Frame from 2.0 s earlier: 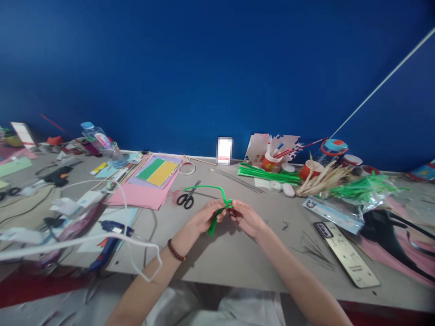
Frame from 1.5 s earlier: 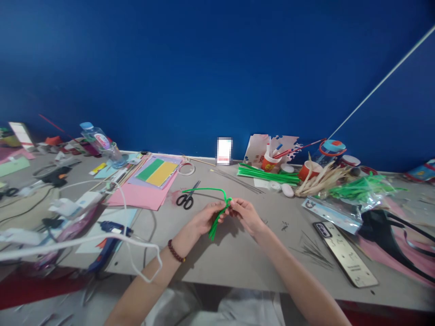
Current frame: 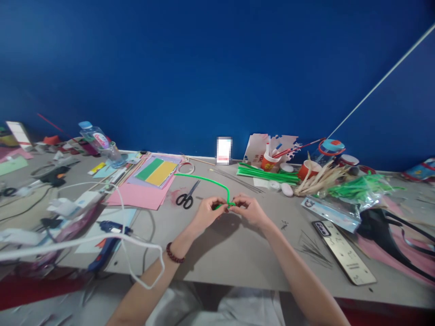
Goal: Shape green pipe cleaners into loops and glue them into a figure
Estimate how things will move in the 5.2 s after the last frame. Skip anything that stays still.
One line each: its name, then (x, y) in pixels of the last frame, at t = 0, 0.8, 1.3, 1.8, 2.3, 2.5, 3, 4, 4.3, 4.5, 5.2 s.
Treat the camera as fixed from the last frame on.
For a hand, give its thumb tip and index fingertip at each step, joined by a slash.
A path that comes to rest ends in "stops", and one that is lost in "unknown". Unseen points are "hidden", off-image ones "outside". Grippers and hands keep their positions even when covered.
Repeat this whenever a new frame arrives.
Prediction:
right hand: (230, 208)/(230, 209) (229, 204)/(232, 207) (234, 203)/(234, 208) (236, 198)/(233, 202) (231, 203)/(231, 203) (231, 203)/(232, 204) (231, 204)/(230, 205) (234, 202)/(232, 202) (233, 201)/(231, 201) (233, 201)/(232, 203) (235, 198)/(233, 194)

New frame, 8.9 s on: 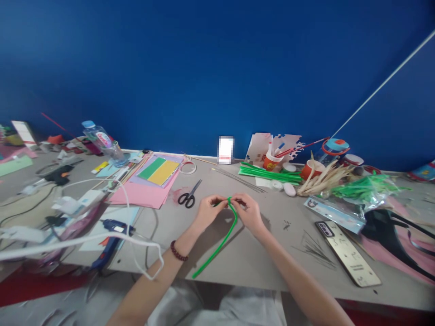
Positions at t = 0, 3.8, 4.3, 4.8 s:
green pipe cleaner figure with a long tail: (229, 203) (219, 199) (220, 199) (224, 196)

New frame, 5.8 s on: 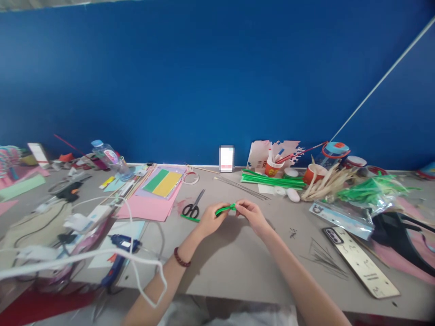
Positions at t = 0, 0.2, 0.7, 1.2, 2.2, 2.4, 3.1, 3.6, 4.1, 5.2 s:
left hand: (228, 211)/(233, 210) (229, 212)/(230, 213) (230, 210)/(230, 211) (228, 206)/(229, 211) (230, 209)/(228, 218) (229, 212)/(228, 216) (230, 213)/(231, 214) (229, 212)/(229, 216) (229, 211)/(229, 214) (227, 213)/(231, 208)

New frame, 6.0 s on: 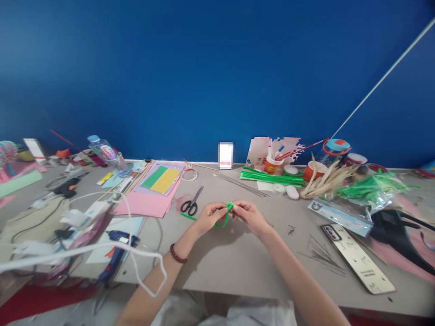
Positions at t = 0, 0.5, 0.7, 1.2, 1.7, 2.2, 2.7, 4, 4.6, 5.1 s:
green pipe cleaner figure with a long tail: (229, 207) (229, 207) (229, 208) (227, 204) (229, 204) (228, 201) (228, 202) (227, 201) (229, 204) (218, 196)
left hand: (229, 209)/(229, 217) (229, 210)/(225, 217) (229, 210)/(226, 217) (227, 206)/(228, 212) (227, 208)/(230, 212) (226, 205)/(229, 205) (226, 207)/(228, 207) (226, 205)/(226, 207) (227, 209)/(229, 209) (216, 196)/(217, 197)
right hand: (234, 207)/(232, 211) (234, 205)/(235, 213) (234, 204)/(236, 214) (233, 204)/(232, 208) (233, 204)/(231, 208) (234, 202)/(233, 204) (232, 203)/(231, 207) (235, 202)/(233, 203) (233, 204)/(232, 205) (232, 204)/(231, 199)

